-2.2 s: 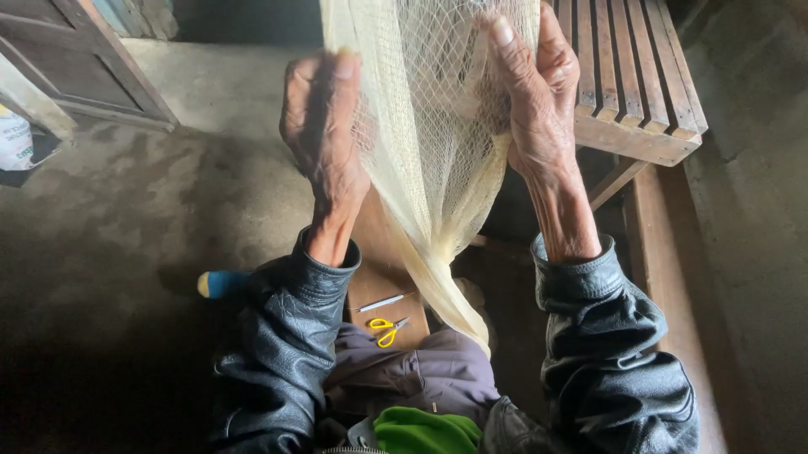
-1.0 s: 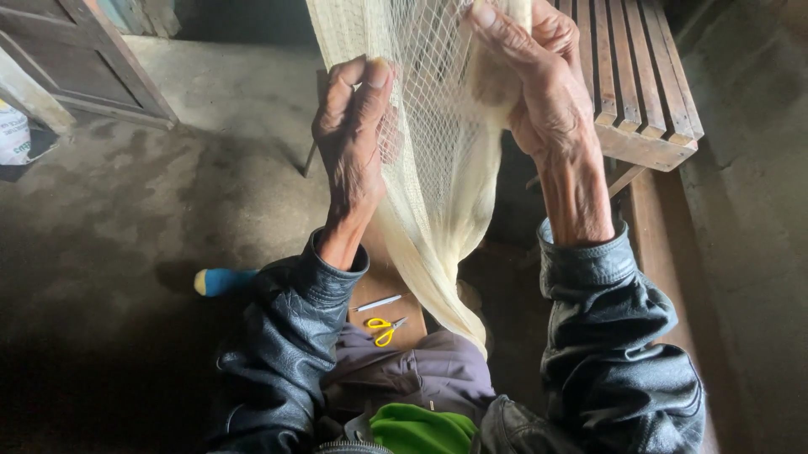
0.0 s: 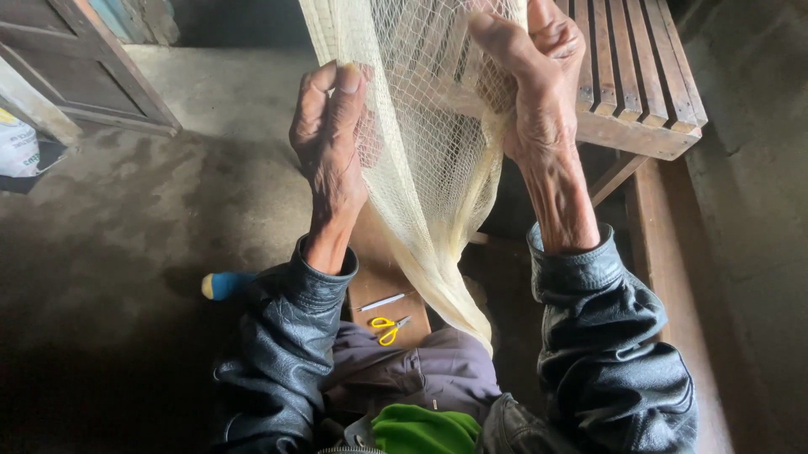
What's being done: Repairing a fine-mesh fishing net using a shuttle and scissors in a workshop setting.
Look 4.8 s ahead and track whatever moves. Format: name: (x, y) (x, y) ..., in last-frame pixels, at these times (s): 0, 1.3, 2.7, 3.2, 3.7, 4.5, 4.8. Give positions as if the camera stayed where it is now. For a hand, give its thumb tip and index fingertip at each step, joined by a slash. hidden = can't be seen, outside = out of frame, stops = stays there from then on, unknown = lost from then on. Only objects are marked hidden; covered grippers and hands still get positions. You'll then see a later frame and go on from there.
cream fine-mesh fishing net: (425, 136) (433, 137) (455, 150) (452, 151) (441, 131) stops
left hand: (351, 81)/(353, 75) (371, 67)/(372, 63) (478, 20)/outside (398, 69)/(417, 44) outside/(386, 8) (395, 339)/(396, 327) (399, 337)/(401, 329)
right hand: (478, 29)/outside (499, 33)/outside (485, 28)/outside (498, 25)/outside (506, 20)/(511, 3) (524, 25)/outside (518, 27)/outside

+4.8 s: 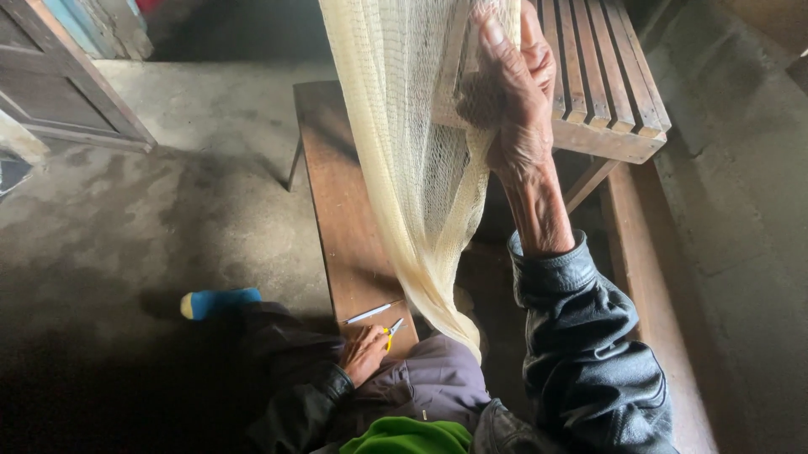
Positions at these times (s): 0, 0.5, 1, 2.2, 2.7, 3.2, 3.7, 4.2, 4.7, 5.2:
cream fine-mesh fishing net: (414, 136) (412, 136) (419, 138) (405, 136) (402, 139) (422, 143) (427, 150) stops
yellow-handled scissors: (389, 333) (389, 343) (393, 348) (382, 347) (336, 240) (402, 98) (416, 55) (425, 51) stops
left hand: (387, 348)/(388, 339) (379, 346)/(384, 344) (379, 350)/(385, 347) (381, 351)/(382, 344) (347, 259)/(344, 236) (406, 131)/(395, 93) (401, 87)/(390, 37) (399, 74)/(397, 28) (403, 74)/(405, 35) (403, 75)/(407, 37)
right hand: (487, 39)/outside (466, 42)/(466, 9) (472, 40)/(473, 12) (461, 39)/(465, 6) (454, 39)/(455, 14) (473, 26)/(468, 13) (468, 29)/(454, 22) (467, 21)/outside (473, 23)/outside (470, 29)/(464, 1)

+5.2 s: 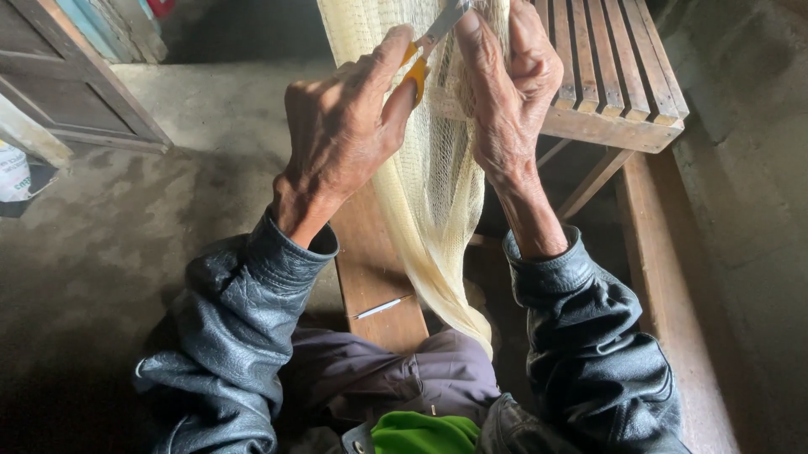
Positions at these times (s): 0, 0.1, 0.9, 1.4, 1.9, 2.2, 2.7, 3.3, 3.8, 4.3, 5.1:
cream fine-mesh fishing net: (434, 145) (434, 146) (439, 148) (440, 149) (444, 149) (445, 156) (448, 160) (445, 157) (433, 133) (433, 130) (431, 126)
yellow-handled scissors: (425, 47) (426, 47) (429, 52) (427, 58) (433, 53) (439, 53) (440, 54) (435, 63) (410, 196) (408, 340) (402, 344)
left hand: (405, 69)/(407, 31) (403, 69)/(407, 31) (409, 72)/(407, 30) (423, 84)/(405, 34) (432, 78)/(414, 30) (432, 78)/(416, 30) (434, 76)/(419, 30) (424, 75)/(411, 41) (410, 214)/(416, 186) (402, 340)/(406, 337) (394, 346)/(402, 340)
right hand: (470, 21)/outside (471, 21)/outside (467, 17)/(455, 3) (468, 21)/(462, 7) (469, 20)/outside (473, 30)/(469, 54) (474, 29)/(504, 82) (480, 28)/(523, 87) (494, 20)/outside (544, 25)/outside (543, 9)/outside

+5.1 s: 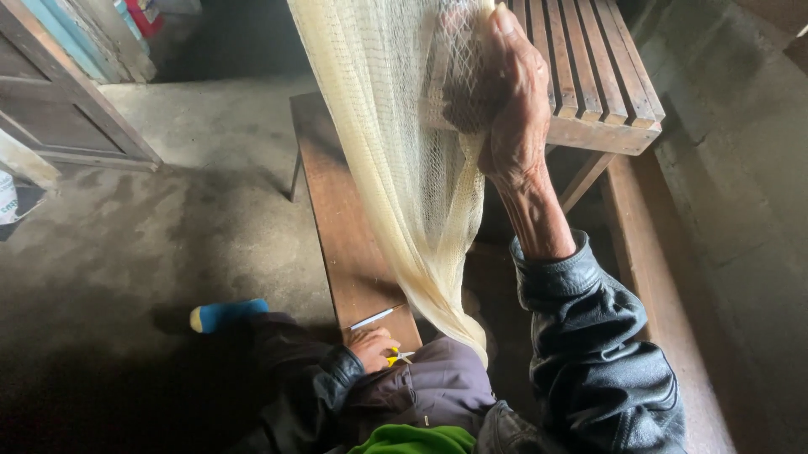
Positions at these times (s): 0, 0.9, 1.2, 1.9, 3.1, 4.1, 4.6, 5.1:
left hand: (389, 357)/(397, 351) (351, 75)/(360, 62) (311, 73)/(325, 68) (324, 96)/(326, 91) (308, 105)/(303, 92) (331, 106)/(310, 86) (344, 112)/(336, 96) (355, 129)/(345, 114)
right hand: (505, 25)/outside (491, 20)/(475, 49) (500, 19)/(490, 32) outside (465, 18)/(468, 19) (445, 50)/(440, 10) (446, 50)/(439, 14) (450, 55)/(441, 23)

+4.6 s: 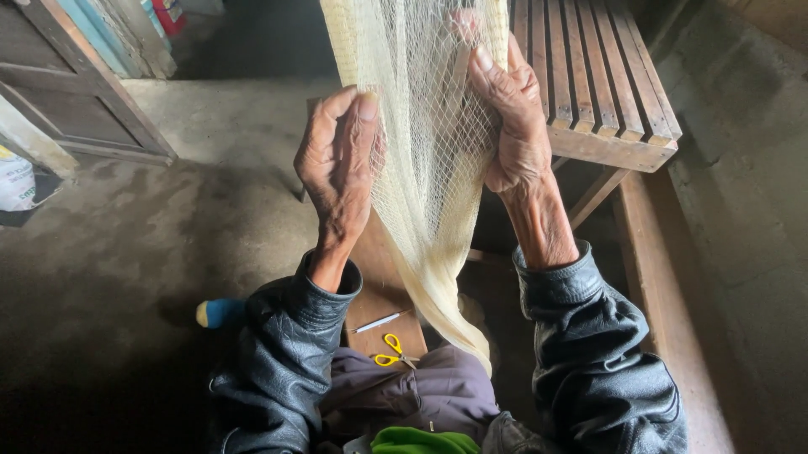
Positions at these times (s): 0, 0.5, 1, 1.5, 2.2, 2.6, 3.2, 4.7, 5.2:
cream fine-mesh fishing net: (429, 149) (429, 148) (419, 149) (421, 151) (417, 149) (416, 148) (409, 148) (425, 149) (427, 146)
left hand: (371, 115)/(364, 99) (380, 132)/(372, 117) (353, 140)/(348, 133) (350, 150)/(343, 143) (352, 152)/(346, 142) (351, 156)/(345, 145) (346, 158)/(341, 149) (345, 166)/(337, 158) (385, 228)/(387, 225)
right hand: (474, 59)/(468, 25) (478, 64)/(470, 34) (473, 63)/(470, 37) (475, 59)/(469, 44) (465, 67)/(462, 37) (463, 70)/(457, 38) (451, 68)/(452, 33) (502, 50)/(507, 21) (490, 60)/(493, 32)

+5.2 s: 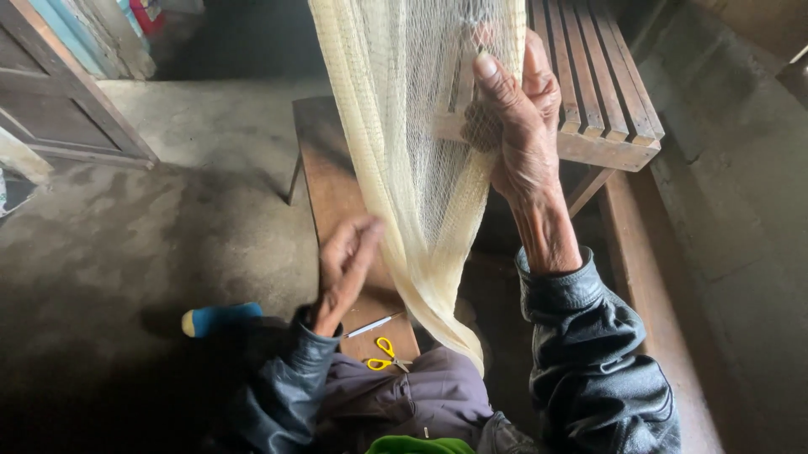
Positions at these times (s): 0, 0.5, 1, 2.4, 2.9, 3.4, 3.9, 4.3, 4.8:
cream fine-mesh fishing net: (419, 151) (416, 155) (416, 159) (416, 154) (425, 123) (419, 77) (411, 62) (406, 51) (405, 56)
netting shuttle with white thread: (370, 327) (370, 327) (370, 327) (376, 336) (317, 186) (323, 14) outside outside outside
left hand: (376, 233)/(378, 229) (385, 354)/(386, 346) (375, 362)/(369, 357) (368, 339)/(371, 336) (334, 216)/(338, 205) (366, 56)/(359, 59) (326, 130)/(318, 108) (327, 104)/(318, 103) (328, 99)/(316, 99)
right hand: (482, 65)/(484, 36) (478, 69)/(478, 31) (474, 71)/(473, 40) (476, 67)/(477, 34) (482, 51)/(478, 28) (469, 38)/(465, 9) (492, 1)/outside outside outside

